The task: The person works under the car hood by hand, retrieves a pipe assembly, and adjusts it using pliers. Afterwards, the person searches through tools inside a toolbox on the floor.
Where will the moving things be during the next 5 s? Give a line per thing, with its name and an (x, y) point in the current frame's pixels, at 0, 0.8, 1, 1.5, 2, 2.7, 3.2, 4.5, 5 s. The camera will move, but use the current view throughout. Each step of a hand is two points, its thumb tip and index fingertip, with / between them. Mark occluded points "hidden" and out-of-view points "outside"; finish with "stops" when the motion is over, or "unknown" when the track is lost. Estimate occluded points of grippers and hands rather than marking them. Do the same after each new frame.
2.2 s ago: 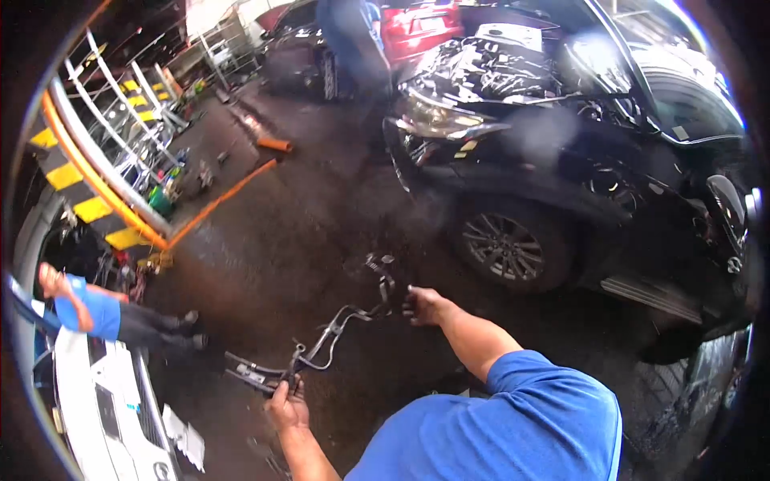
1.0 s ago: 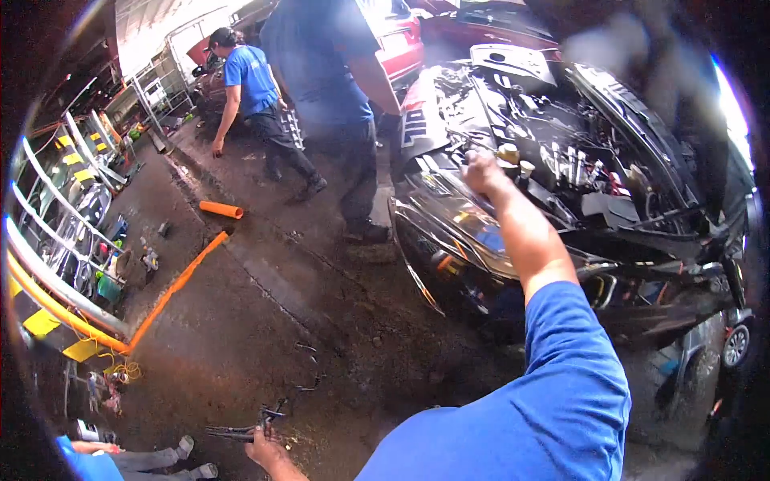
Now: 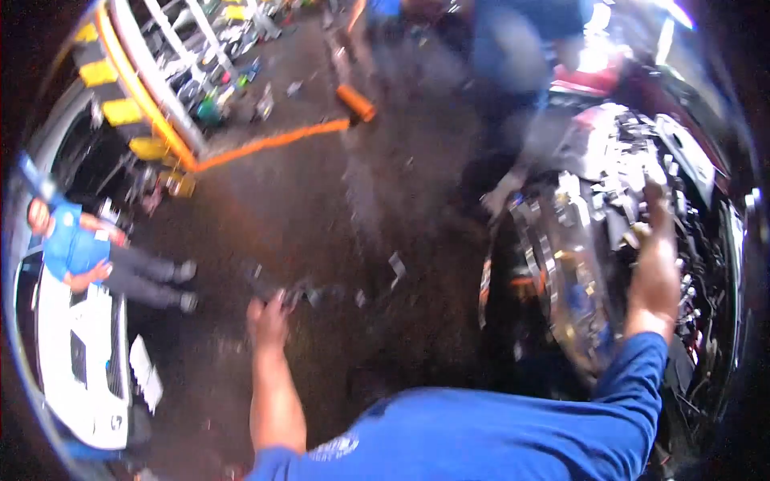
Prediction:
black metal pipe and hose assembly: (322, 295) (238, 338) (211, 375) (177, 395) (167, 396) (152, 399) (144, 423) (142, 447) (150, 447)
red-handled needle-nose pliers: hidden (262, 322) (233, 346) (193, 360) (184, 358) (152, 361) (137, 378) (134, 405) (136, 398)
left hand: (279, 296)/(277, 293) (198, 314)/(199, 309) (172, 351)/(173, 346) (147, 377)/(148, 372) (132, 369)/(139, 371) (111, 370)/(118, 378) (124, 408)/(117, 394) (124, 429)/(109, 415) (125, 426)/(111, 409)
right hand: (646, 182)/(641, 186) (298, 351)/(294, 337) (271, 371)/(261, 355) (225, 368)/(205, 351) (208, 361)/(191, 345) (171, 357)/(156, 347) (156, 375)/(140, 366) (153, 414)/(137, 398) (153, 404)/(142, 393)

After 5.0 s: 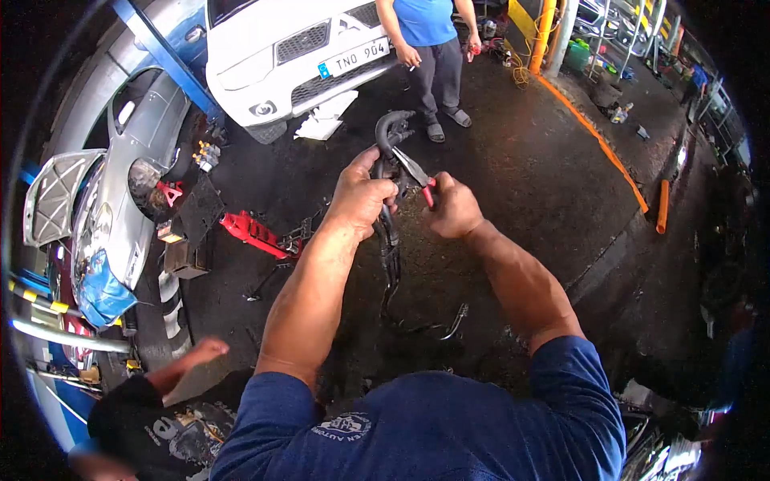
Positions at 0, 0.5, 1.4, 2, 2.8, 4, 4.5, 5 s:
black metal pipe and hose assembly: (389, 234) (390, 232) (384, 234) (382, 247) (343, 243) (330, 239) (345, 252) (347, 236)
red-handled needle-nose pliers: (420, 177) (415, 174) (404, 191) (417, 205) (371, 176) (347, 207) (351, 206) (368, 202)
left hand: (396, 188)/(393, 149) (391, 182)/(388, 146) (370, 193)/(365, 155) (356, 202)/(348, 162) (318, 200)/(323, 188) (284, 231)/(285, 226) (331, 258)/(314, 248) (307, 236)/(297, 229)
right hand: (432, 206)/(437, 186) (427, 211)/(427, 184) (424, 239)/(422, 203) (437, 249)/(428, 211) (348, 209)/(348, 207) (341, 247)/(353, 224) (346, 253)/(362, 228) (357, 245)/(372, 221)

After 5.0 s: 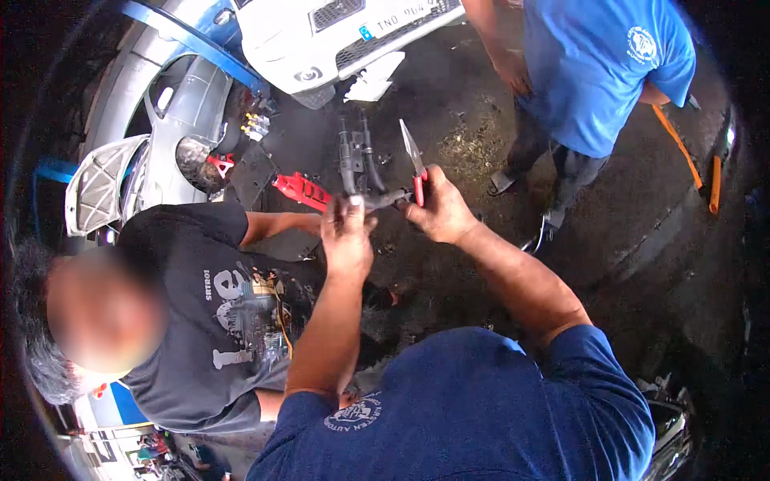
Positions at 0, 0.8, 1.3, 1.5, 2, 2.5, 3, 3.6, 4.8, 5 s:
black metal pipe and hose assembly: (397, 198) (404, 88) (421, 100) (430, 101) (455, 97) (444, 109) (440, 110) (434, 101) (429, 103) (426, 103)
red-handled needle-nose pliers: (417, 164) (463, 69) (475, 93) (482, 97) (498, 107) (492, 112) (492, 107) (485, 98) (480, 96) (476, 100)
left hand: (355, 199)/(346, 192) (407, 102)/(397, 91) (433, 118)/(428, 102) (441, 119)/(436, 103) (463, 112)/(459, 96) (464, 118)/(448, 105) (459, 120)/(449, 102) (455, 110)/(435, 105) (444, 112)/(432, 108) (445, 110)/(434, 105)
right hand: (407, 207)/(423, 182) (492, 80)/(488, 67) (506, 104)/(493, 90) (510, 108)/(497, 93) (522, 113)/(518, 107) (518, 119)/(513, 111) (520, 114)/(511, 106) (504, 102)/(507, 93) (507, 107)/(502, 93) (498, 106)/(493, 94)

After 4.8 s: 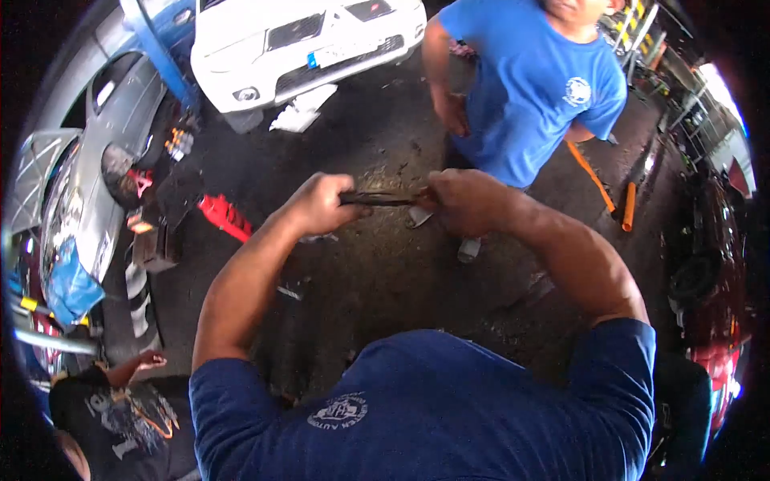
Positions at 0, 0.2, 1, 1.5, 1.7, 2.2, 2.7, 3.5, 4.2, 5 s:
black metal pipe and hose assembly: (346, 197) (341, 203) (354, 185) (346, 174) (355, 171) (352, 165) (340, 170) (342, 179) (281, 184) (245, 210)
red-handled needle-nose pliers: (411, 197) (406, 204) (414, 188) (413, 176) (416, 183) (408, 172) (403, 170) (409, 178) (400, 175) (352, 217)
left hand: (363, 212)/(349, 204) (363, 217)/(351, 206) (369, 200)/(364, 180) (370, 187)/(365, 170) (368, 182)/(370, 161) (358, 170)/(358, 153) (358, 182)/(352, 167) (353, 187)/(354, 167) (350, 190)/(333, 185) (330, 197)/(314, 187)
right hand: (444, 217)/(441, 196) (433, 217)/(429, 199) (440, 203)/(433, 183) (444, 189)/(443, 164) (452, 205)/(449, 192) (445, 196)/(440, 181) (432, 184)/(428, 158) (440, 198)/(440, 176) (421, 210)/(417, 191) (365, 265)/(358, 251)

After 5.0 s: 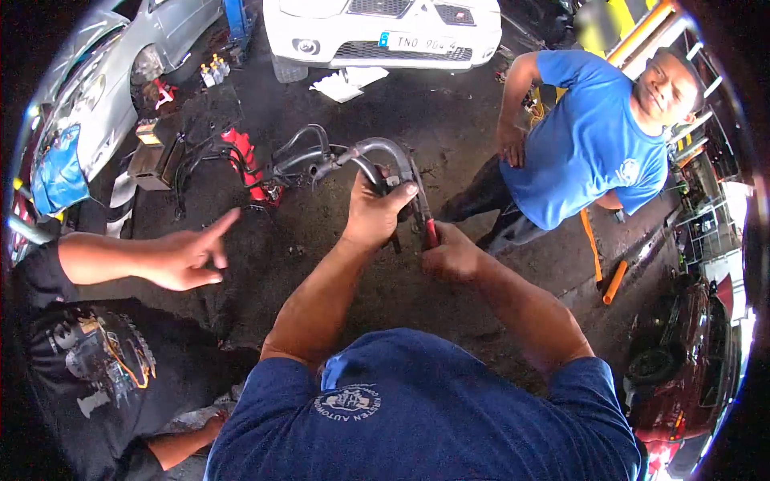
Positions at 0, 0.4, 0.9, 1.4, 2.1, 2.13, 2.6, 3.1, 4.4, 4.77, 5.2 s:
black metal pipe and hose assembly: (315, 162) (297, 168) (270, 155) (284, 152) (320, 139) (317, 139) (313, 151) (311, 137) (302, 142) stops
red-handled needle-nose pliers: (425, 216) (402, 223) (399, 205) (401, 207) (423, 192) (423, 191) (416, 180) (414, 185) (397, 188) (393, 201) (393, 205)
left hand: (413, 189)/(398, 172) (388, 196)/(377, 179) (382, 188)/(362, 174) (388, 189)/(376, 174) (410, 173)/(395, 150) (412, 172)/(395, 151) (411, 164)/(391, 150) (397, 165)/(388, 152) (373, 169)/(366, 156) (355, 168)/(348, 153) (362, 174)/(352, 156)
right hand: (423, 266)/(417, 250) (400, 273)/(398, 260) (388, 243)/(401, 213) (398, 242)/(402, 224) (432, 228)/(434, 205) (431, 228)/(432, 206) (424, 212)/(430, 193) (415, 223)/(400, 205) (399, 230)/(382, 209) (407, 242)/(396, 218) (403, 248)/(388, 221)

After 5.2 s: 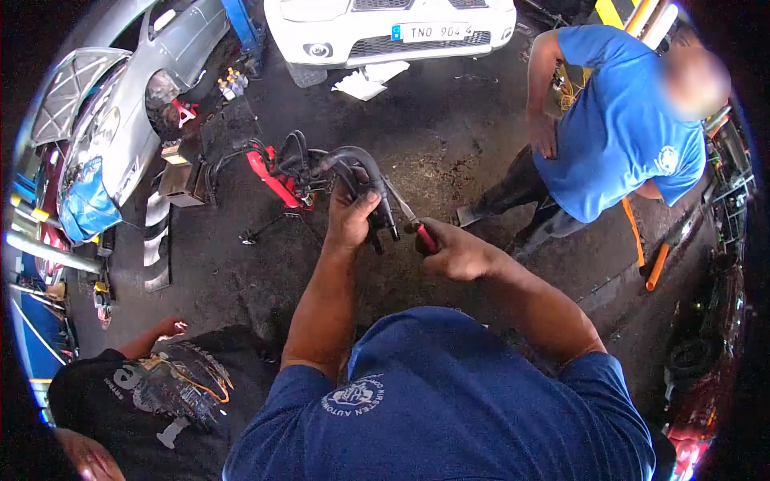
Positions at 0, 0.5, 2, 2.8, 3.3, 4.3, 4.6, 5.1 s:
black metal pipe and hose assembly: (303, 168) (297, 170) (307, 176) (349, 181) (336, 181) (359, 219) (370, 229) (374, 221)
red-handled needle-nose pliers: (413, 220) (418, 227) (416, 223) (413, 226) (427, 229) (466, 265) (472, 278) (471, 268)
left hand: (375, 193)/(363, 174) (388, 202)/(378, 177) (392, 197)/(379, 183) (388, 195)/(384, 181) (385, 205)/(381, 187) (426, 237)/(417, 226) (446, 249)/(436, 234) (454, 243)/(445, 221)
right hand: (424, 266)/(409, 237) (422, 276)/(399, 246) (416, 272)/(402, 250) (417, 255)/(416, 234) (429, 268)/(426, 242) (475, 298)/(481, 286) (478, 308)/(484, 294) (474, 301)/(481, 276)

